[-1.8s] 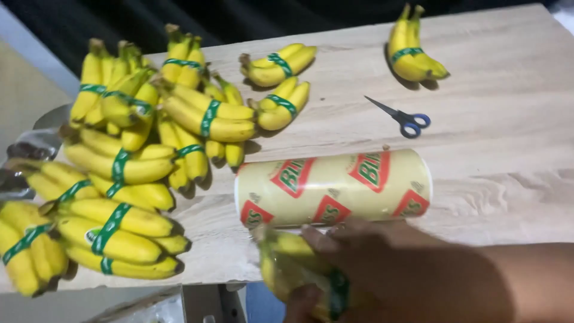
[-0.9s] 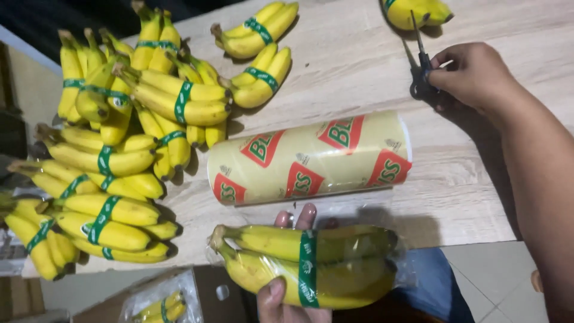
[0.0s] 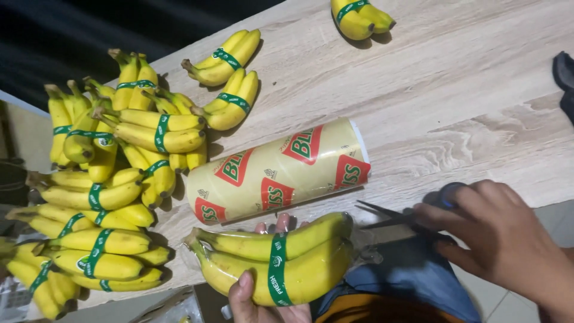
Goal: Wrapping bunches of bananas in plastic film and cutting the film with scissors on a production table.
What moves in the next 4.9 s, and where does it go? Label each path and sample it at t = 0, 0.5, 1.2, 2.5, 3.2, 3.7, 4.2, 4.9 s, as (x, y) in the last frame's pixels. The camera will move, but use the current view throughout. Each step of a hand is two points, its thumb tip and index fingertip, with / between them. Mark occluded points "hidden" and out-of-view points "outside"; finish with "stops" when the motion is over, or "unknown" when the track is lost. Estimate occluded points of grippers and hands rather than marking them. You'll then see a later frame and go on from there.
banana bunch with green band in clear film: (276, 265) (277, 264) (279, 266) hidden (153, 216) (194, 194) (191, 200) (218, 184)
blue-handled scissors: (414, 218) (372, 214) (345, 206) (225, 229) (410, 167) (343, 212) (319, 202) (319, 202)
right hand: (435, 244)/(419, 207) (392, 229)/(374, 204) (363, 208)/(341, 201) (232, 227)/(231, 223) (432, 154)/(413, 131) (359, 219)/(336, 214) (330, 161)/(340, 167) (208, 95)/(218, 106)

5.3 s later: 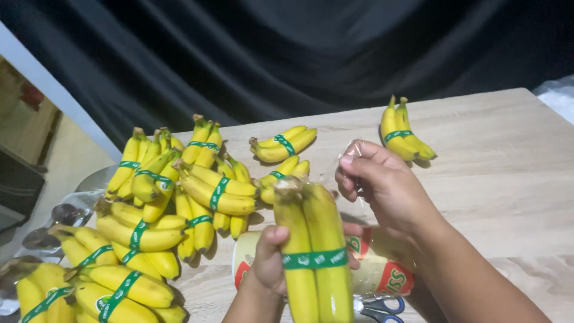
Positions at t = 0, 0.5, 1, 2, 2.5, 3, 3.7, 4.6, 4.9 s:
banana bunch with green band in clear film: (314, 256) (324, 252) (305, 226) (273, 217) (274, 223) (261, 212) (257, 209) (255, 217) (258, 216)
left hand: (287, 230)/(342, 204) (298, 225)/(329, 205) (270, 215)/(296, 178) (240, 210)/(265, 181) (237, 213)/(264, 177) (221, 204)/(257, 175) (221, 207)/(250, 180) (221, 216)/(242, 175) (223, 211)/(248, 177)
right hand: (339, 162)/(350, 176) (328, 177)/(336, 194) (332, 182)/(325, 147) (304, 199)/(314, 202) (312, 211)/(291, 188) (315, 203)/(307, 173) (339, 190)/(343, 167) (305, 221)/(273, 196) (310, 219)/(278, 213)

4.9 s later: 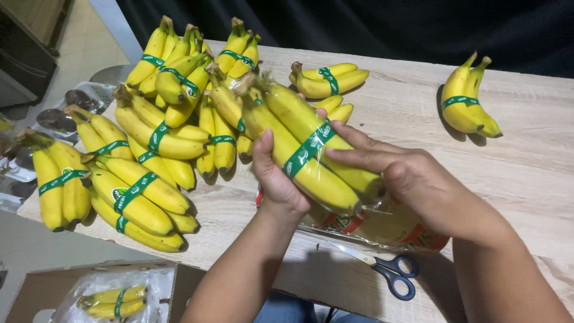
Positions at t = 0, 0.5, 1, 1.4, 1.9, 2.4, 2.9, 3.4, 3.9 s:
banana bunch with green band in clear film: (310, 148) (310, 127) (316, 127) (316, 128) (323, 131) (322, 131) (317, 128) (317, 131) (325, 142)
left hand: (269, 133)/(301, 102) (269, 117)/(314, 95) (268, 117)/(322, 103) (270, 118)/(324, 107) (279, 118)/(321, 107) (272, 111)/(323, 117) (269, 112)/(323, 117) (271, 115)/(323, 121) (296, 117)/(338, 141)
right hand: (394, 164)/(332, 151) (395, 131)/(400, 100) (422, 123)/(448, 102) (361, 143)/(376, 128) (411, 127)/(409, 135) (414, 120)/(416, 126) (432, 116)/(425, 105) (392, 129)/(396, 135) (403, 129)/(393, 135)

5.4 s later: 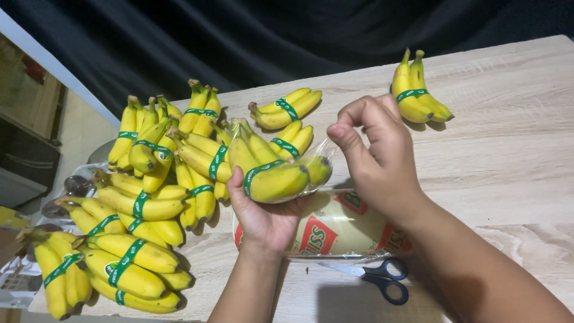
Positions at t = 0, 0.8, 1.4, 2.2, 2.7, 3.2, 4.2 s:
banana bunch with green band in clear film: (272, 169) (252, 174) (247, 174) (303, 175) (331, 153) (320, 184) (330, 144)
left hand: (238, 168)/(275, 148) (221, 170)/(261, 144) (226, 173)/(267, 151) (317, 206)/(305, 165) (327, 203)/(289, 156) (311, 194)/(329, 165) (360, 182)/(334, 110)
right hand: (333, 123)/(340, 134) (293, 184)/(268, 183) (288, 197)/(268, 167) (332, 128)/(322, 125) (337, 132)/(331, 136) (320, 153)/(306, 129) (362, 104)/(349, 84)

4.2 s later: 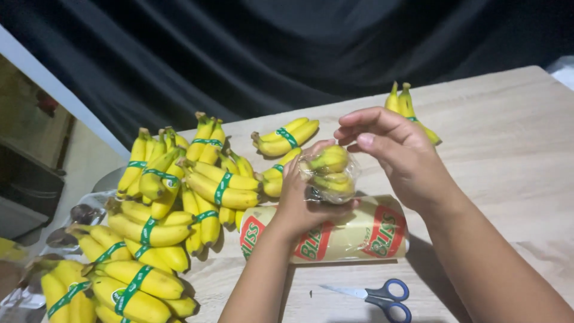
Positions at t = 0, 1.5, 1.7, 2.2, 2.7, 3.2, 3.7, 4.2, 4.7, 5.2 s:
banana bunch with green band in clear film: (330, 173) (345, 190) (348, 180) (343, 176) (341, 178) (344, 175) (342, 175) (335, 174) stops
left hand: (359, 208)/(332, 142) (356, 216)/(345, 156) (359, 217)/(347, 151) (363, 214)/(342, 148) (361, 210)/(340, 149) (359, 211)/(338, 147) (363, 210)/(340, 147) (355, 204)/(334, 149) (355, 206)/(337, 148) (354, 208)/(331, 153)
right hand: (356, 138)/(344, 120) (348, 161)/(341, 162) (363, 147)/(360, 153) (364, 147)/(368, 146) (346, 177)/(354, 177) (385, 143)/(388, 146) (379, 142)/(389, 132) (335, 199)/(349, 190) (336, 195)/(352, 187) (340, 176)/(351, 173)

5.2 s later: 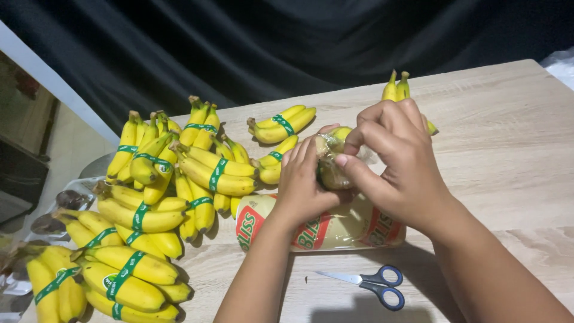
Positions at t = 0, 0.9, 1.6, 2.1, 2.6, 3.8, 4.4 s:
banana bunch with green band in clear film: (335, 159) (338, 162) (353, 178) (363, 204) (357, 195) (313, 174) (317, 169)
left hand: (352, 192)/(330, 136) (357, 197)/(336, 134) (360, 213)/(353, 148) (359, 214)/(352, 167) (357, 212)/(358, 160) (352, 203)/(323, 141) (350, 185)/(330, 141)
right hand: (341, 157)/(352, 154) (365, 138)/(370, 147) (378, 108)/(378, 115) (343, 179)/(346, 181) (354, 150)/(345, 142) (335, 159)/(309, 145) (309, 195)/(296, 142)

